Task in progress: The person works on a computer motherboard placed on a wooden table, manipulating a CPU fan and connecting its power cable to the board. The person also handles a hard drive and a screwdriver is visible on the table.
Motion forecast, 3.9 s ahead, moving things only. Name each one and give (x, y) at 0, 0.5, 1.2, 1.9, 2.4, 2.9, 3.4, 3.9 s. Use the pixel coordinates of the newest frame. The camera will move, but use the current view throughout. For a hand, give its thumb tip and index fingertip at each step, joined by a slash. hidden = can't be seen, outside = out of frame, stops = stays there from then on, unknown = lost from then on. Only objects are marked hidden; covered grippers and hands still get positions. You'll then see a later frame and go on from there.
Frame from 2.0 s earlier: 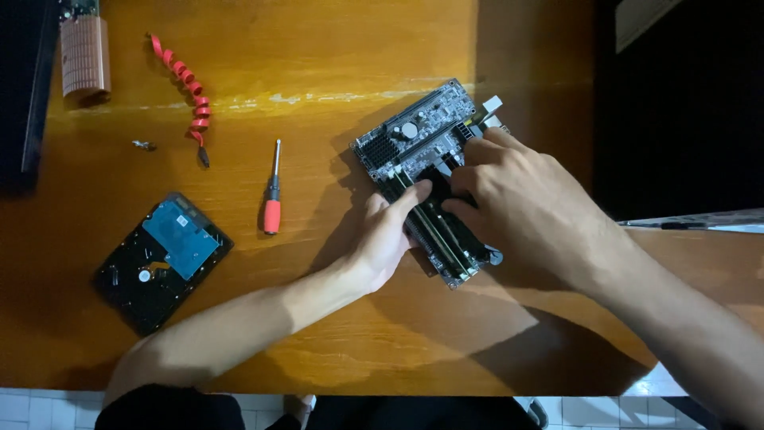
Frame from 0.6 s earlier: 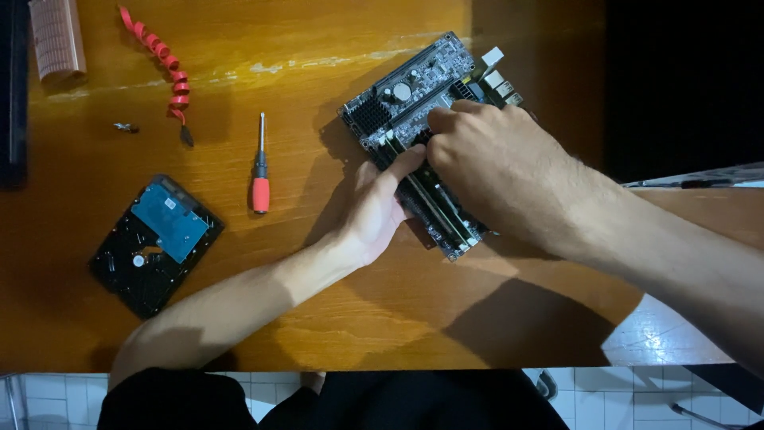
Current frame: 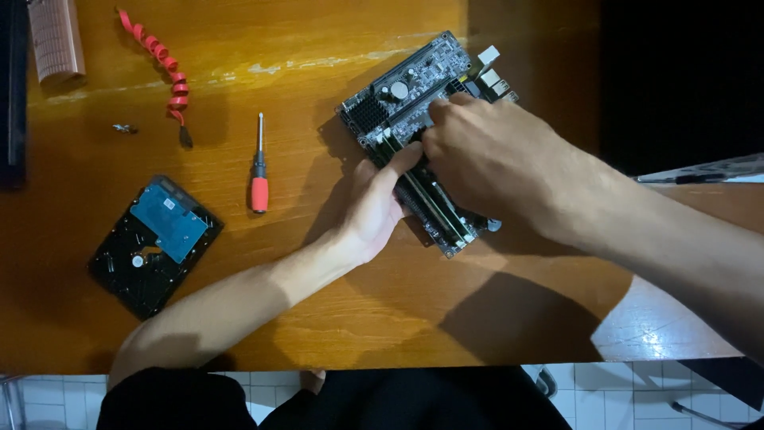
left hand: (416, 145)/(417, 156) (420, 143)/(428, 160) (419, 144)/(405, 177) (417, 146)/(403, 157) (411, 145)/(394, 163) (414, 143)/(411, 164) (424, 152)/(405, 173) (415, 149)/(426, 143)
right hand: (438, 163)/(461, 153) (439, 154)/(451, 150) (436, 151)/(448, 165) (440, 172)/(455, 159) (449, 170)/(446, 165) (459, 178)/(459, 180) (441, 170)/(449, 181) (446, 128)/(463, 143)

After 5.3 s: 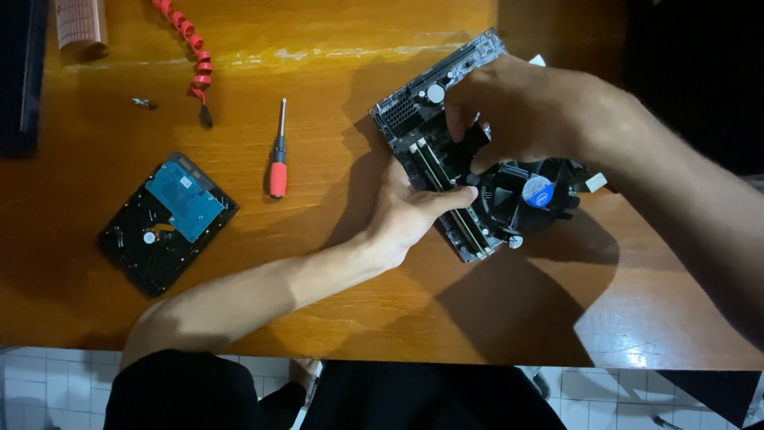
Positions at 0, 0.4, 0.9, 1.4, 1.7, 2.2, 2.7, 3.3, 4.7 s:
motherboard with CPU fan: (477, 148) (475, 142) (476, 145) (470, 156) (469, 155) (469, 155) (478, 156) (480, 158) (494, 129)
left hand: (475, 195)/(453, 156) (477, 197)/(458, 159) (476, 193)/(444, 144) (447, 164)/(438, 143) (447, 164)/(430, 156) (445, 161)/(429, 161) (447, 173)/(430, 146) (448, 177)/(440, 149) (474, 165)/(436, 96)
right hand: (478, 171)/(461, 139) (478, 179)/(500, 169) (482, 180)/(513, 157) (469, 149)/(487, 151) (466, 169)/(496, 164) (471, 169)/(497, 176) (474, 191)/(484, 174) (475, 195)/(497, 163) (558, 157)/(559, 120)

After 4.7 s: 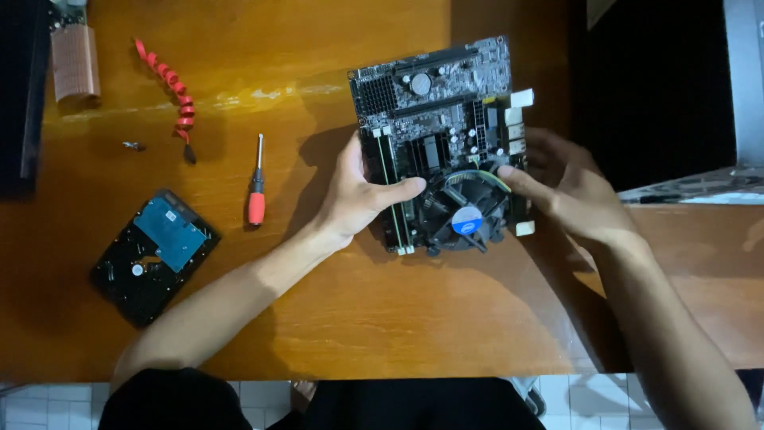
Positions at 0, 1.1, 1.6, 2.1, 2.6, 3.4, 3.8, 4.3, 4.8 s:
motherboard with CPU fan: (442, 149) (441, 156) (439, 142) (457, 129) (445, 133) (431, 136) (427, 135) stops
left hand: (423, 183)/(391, 122) (408, 154)/(384, 124) (372, 123)/(393, 101) (368, 118)/(402, 116) (406, 131)/(394, 126) (407, 124)/(383, 117) (408, 122)/(385, 117) (399, 126)/(392, 118) (397, 127)/(390, 118)
right hand: (499, 171)/(503, 137) (495, 166)/(496, 153) (498, 168)/(482, 147) (463, 177)/(468, 155) (455, 190)/(457, 189) (444, 172)/(445, 156) (443, 170)/(441, 158) (446, 161)/(443, 154) (448, 160)/(450, 157)

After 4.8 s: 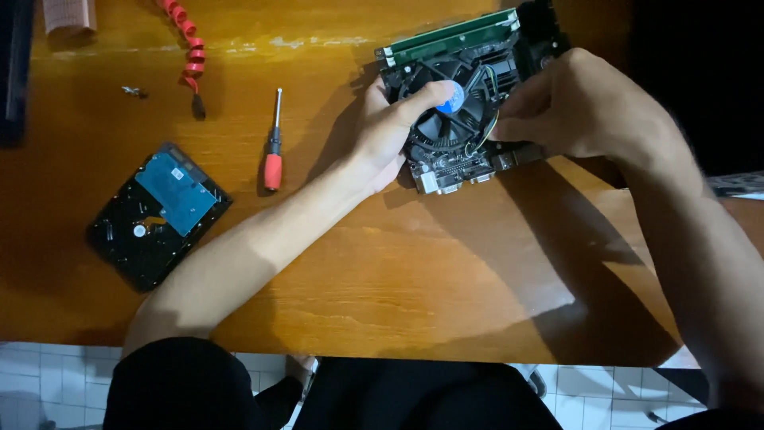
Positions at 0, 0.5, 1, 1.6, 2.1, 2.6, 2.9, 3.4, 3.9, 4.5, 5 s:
left hand: (449, 89)/(436, 80) (447, 88)/(435, 79) (447, 87)/(428, 78) (451, 92)/(420, 77) (451, 96)/(416, 74) (464, 98)/(435, 81) (462, 98)/(435, 77) (460, 99)/(436, 76) (458, 99)/(429, 75) (461, 98)/(440, 74) (461, 100)/(430, 77)
right hand: (497, 132)/(498, 130) (495, 136)/(496, 123) (485, 139)/(498, 129) (492, 140)/(497, 136) (498, 143)/(496, 134) (492, 145)/(494, 138) (490, 141)/(489, 133) (482, 142)/(499, 143) (480, 149)/(492, 131) (501, 136)/(503, 106) (500, 136)/(504, 93)

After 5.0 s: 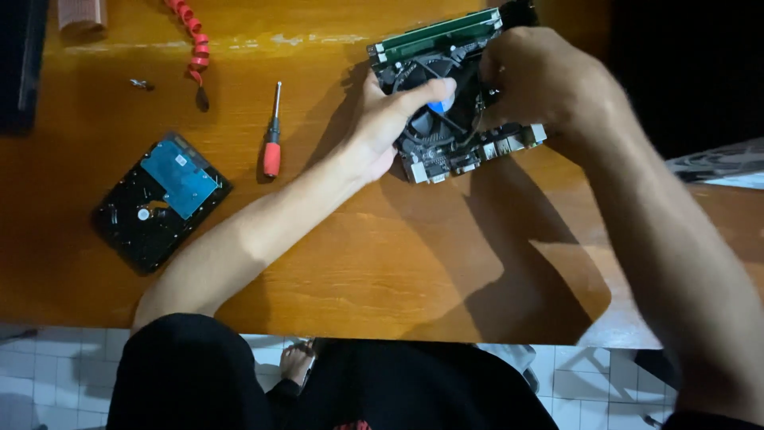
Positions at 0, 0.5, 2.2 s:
left hand: (447, 87)/(420, 68) (444, 79)/(425, 73) (433, 67)/(434, 79)
right hand: (487, 125)/(490, 86) (506, 95)/(505, 69) (582, 66)/(574, 48)

